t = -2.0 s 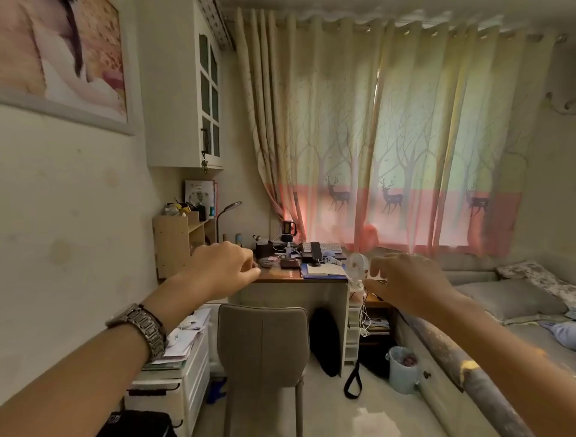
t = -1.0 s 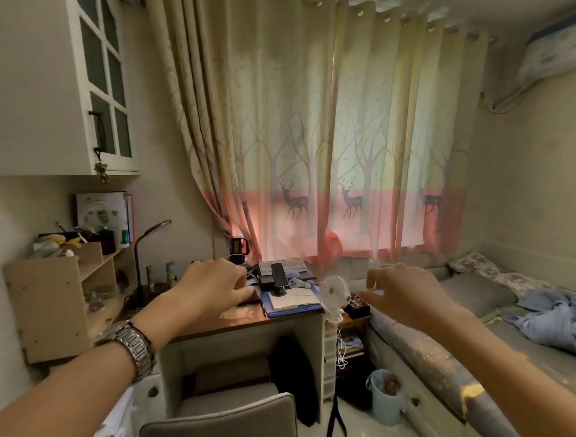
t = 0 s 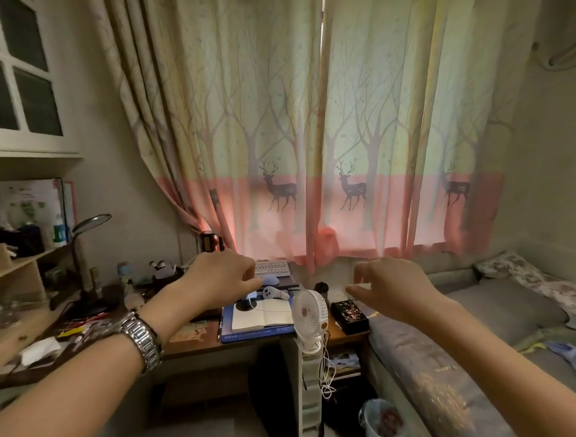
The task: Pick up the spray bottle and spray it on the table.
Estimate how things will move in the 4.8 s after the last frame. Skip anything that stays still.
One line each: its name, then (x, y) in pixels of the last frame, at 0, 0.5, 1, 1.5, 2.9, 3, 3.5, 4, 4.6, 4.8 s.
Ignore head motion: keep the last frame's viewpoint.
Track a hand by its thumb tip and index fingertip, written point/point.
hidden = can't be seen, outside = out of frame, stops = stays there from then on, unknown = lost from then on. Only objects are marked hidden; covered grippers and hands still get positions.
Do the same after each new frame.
left hand: (273, 276)/(251, 271) (261, 241)/(251, 243) (246, 248)/(237, 251) (250, 239)/(243, 242) (201, 243)/(197, 245) (194, 244)/(191, 246) (184, 247)/(181, 249) (178, 258)/(174, 261) (168, 286)/(165, 288) (171, 290)/(168, 293)
right hand: (338, 280)/(348, 272) (303, 240)/(307, 237) (273, 243)/(276, 241) (268, 233)/(271, 232) (213, 244)/(216, 243) (205, 245)/(208, 244) (190, 249)/(195, 248) (185, 260)/(188, 256) (187, 284)/(191, 282) (188, 287)/(193, 285)

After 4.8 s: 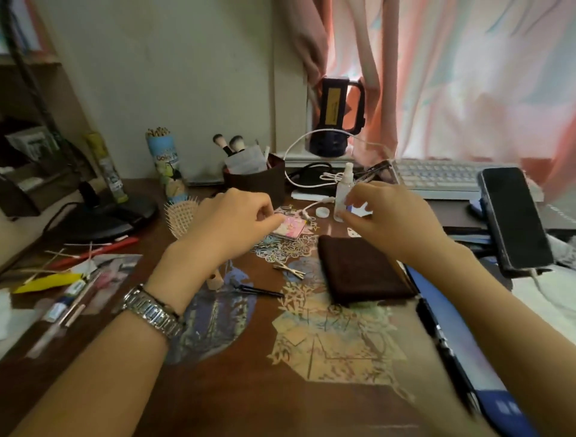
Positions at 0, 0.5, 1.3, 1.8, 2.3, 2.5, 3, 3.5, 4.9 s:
small clear spray bottle with blue label: (344, 193) (344, 193) (344, 191) (345, 198) (331, 231) (332, 231) (338, 225) (341, 225) (247, 251)
left hand: (288, 211)/(274, 217) (284, 225)/(274, 236) (270, 229)/(261, 237) (266, 225)/(258, 236) (249, 226)/(242, 237) (249, 227)/(243, 238) (249, 228)/(243, 237) (245, 225)/(237, 235) (173, 258)/(170, 267)
right hand: (338, 209)/(346, 203) (347, 199)/(357, 168) (341, 178)/(348, 163) (330, 196)/(336, 160) (316, 233)/(317, 195) (319, 232)/(320, 200) (329, 227)/(329, 194) (327, 227)/(331, 187) (230, 253)/(221, 224)

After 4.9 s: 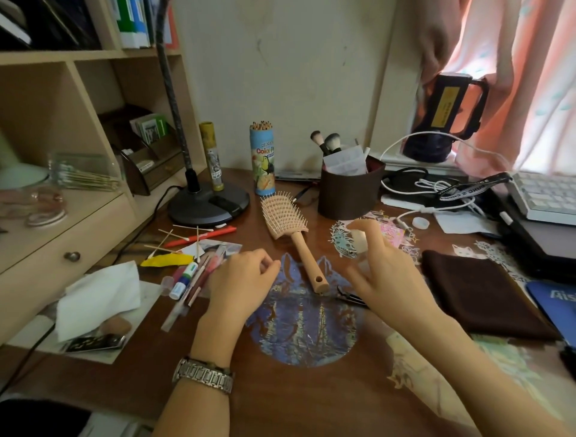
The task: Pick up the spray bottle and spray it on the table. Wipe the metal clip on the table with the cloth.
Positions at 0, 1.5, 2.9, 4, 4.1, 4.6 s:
small clear spray bottle with blue label: (363, 261) (506, 354) (477, 215) (458, 215) stops
left hand: (279, 255)/(273, 264) (310, 285)/(307, 291) (386, 246)/(375, 252) (382, 247)/(372, 257) (383, 252)/(371, 260) (395, 269)/(393, 263)
right hand: (349, 262)/(347, 231) (471, 347)/(494, 318) (466, 209)/(487, 176) (475, 214)/(502, 169) (486, 222)/(507, 179) (444, 289)/(450, 276)

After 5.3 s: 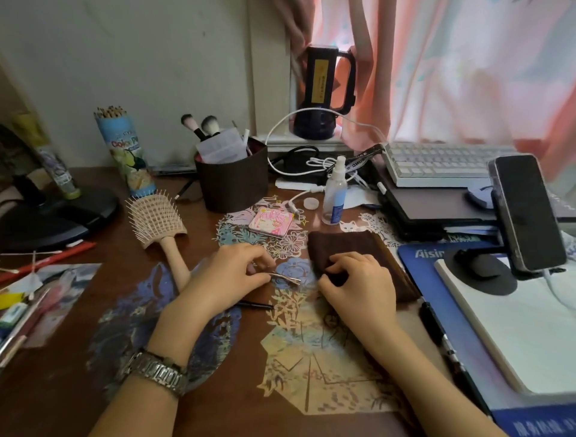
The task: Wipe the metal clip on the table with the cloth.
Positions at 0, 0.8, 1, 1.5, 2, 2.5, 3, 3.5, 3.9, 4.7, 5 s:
folded dark brown cloth: (360, 261) (353, 269) (350, 272) (337, 273) (332, 273) (354, 273) stops
X-shaped metal hair clip: (284, 277) (292, 273) (294, 272) (285, 271) (289, 272) (293, 273) (294, 274) (295, 278) (287, 281) (294, 283) (295, 277)
left hand: (271, 274)/(277, 266) (290, 277)/(288, 266) (286, 273)/(284, 266) (290, 274)/(287, 267) (289, 274)/(287, 267) (289, 275)/(288, 265) (281, 271)/(282, 269) (281, 273)/(284, 271) (276, 272)/(280, 273) (281, 286)/(279, 279) (289, 279)/(285, 277)
right hand: (321, 272)/(324, 269) (322, 272)/(316, 269) (327, 281)/(316, 259) (304, 290)/(295, 266) (299, 295)/(291, 265) (324, 289)/(318, 262) (322, 287)/(318, 262) (310, 290)/(307, 266) (303, 298)/(295, 274) (320, 286)/(324, 281) (320, 284)/(320, 278)

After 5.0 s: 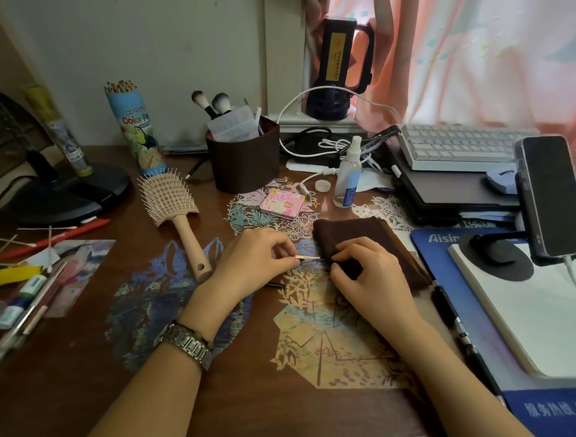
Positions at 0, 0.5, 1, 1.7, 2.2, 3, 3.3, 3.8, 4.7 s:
X-shaped metal hair clip: (307, 258) (303, 258) (295, 260) hidden hidden (282, 259) (270, 258) (251, 248) (251, 248)
left hand: (301, 260)/(297, 258) (302, 259)/(297, 255) (302, 261)/(297, 255) (309, 257)/(307, 252) (312, 253)/(309, 251) (276, 255)/(270, 245) (262, 245)/(260, 242) (248, 223)/(243, 216) (267, 234)/(270, 226)
right hand: (333, 265)/(332, 259) (320, 284)/(318, 249) (315, 280)/(318, 242) (315, 280)/(311, 245) (315, 280)/(312, 245) (310, 279)/(313, 247) (311, 268)/(310, 247) (315, 265)/(311, 248) (307, 272)/(313, 246)

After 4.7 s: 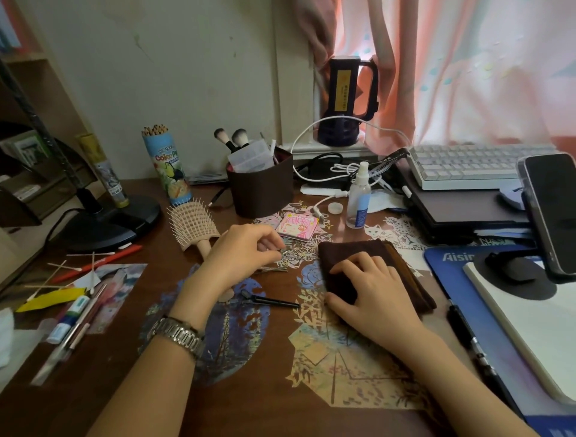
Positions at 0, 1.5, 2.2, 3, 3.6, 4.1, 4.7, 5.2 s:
silver openwork metal hair clip: hidden (317, 284) (317, 283) (318, 282) (306, 285) (300, 281) (306, 282) (312, 278)
left hand: (282, 256)/(285, 249) (316, 280)/(308, 278) (327, 277)/(325, 277) (320, 278)/(313, 275) (294, 276)/(293, 274) (294, 275)/(292, 274) (299, 279)/(295, 275) (308, 274)/(305, 273)
right hand: (321, 292)/(326, 267) (334, 299)/(331, 277) (332, 303)/(326, 277) (332, 306)/(327, 277) (327, 307)/(325, 274) (311, 312)/(309, 272) (325, 295)/(330, 259) (328, 302)/(329, 271)

